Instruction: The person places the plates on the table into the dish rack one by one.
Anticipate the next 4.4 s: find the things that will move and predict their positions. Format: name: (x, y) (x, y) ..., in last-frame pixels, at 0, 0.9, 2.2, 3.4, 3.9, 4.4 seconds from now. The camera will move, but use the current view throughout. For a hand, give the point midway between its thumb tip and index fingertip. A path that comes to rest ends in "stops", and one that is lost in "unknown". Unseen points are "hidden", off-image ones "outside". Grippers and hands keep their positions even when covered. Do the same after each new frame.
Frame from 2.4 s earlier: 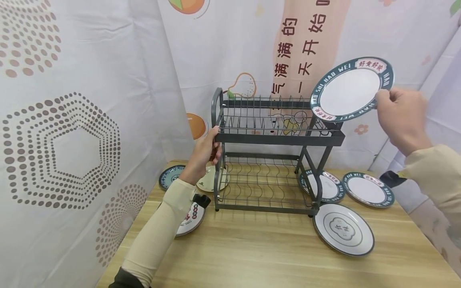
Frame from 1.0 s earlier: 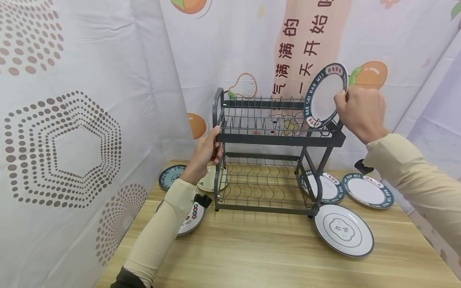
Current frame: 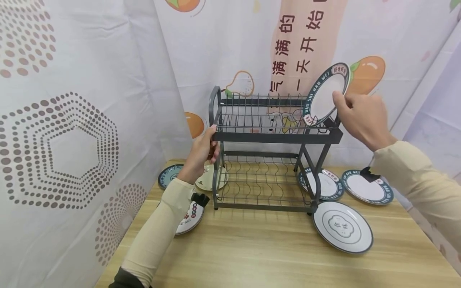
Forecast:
right hand: (345, 104) (366, 134) (376, 174) (370, 209) unknown

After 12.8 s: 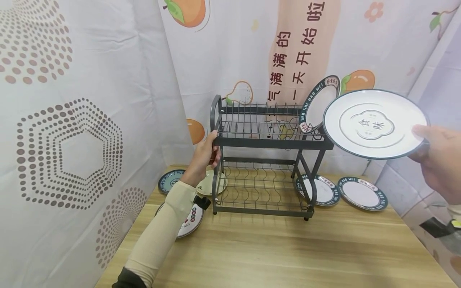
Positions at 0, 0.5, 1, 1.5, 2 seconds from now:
white plate with flower-shaped emblem: hidden hidden (345, 111) (337, 104) (331, 93)

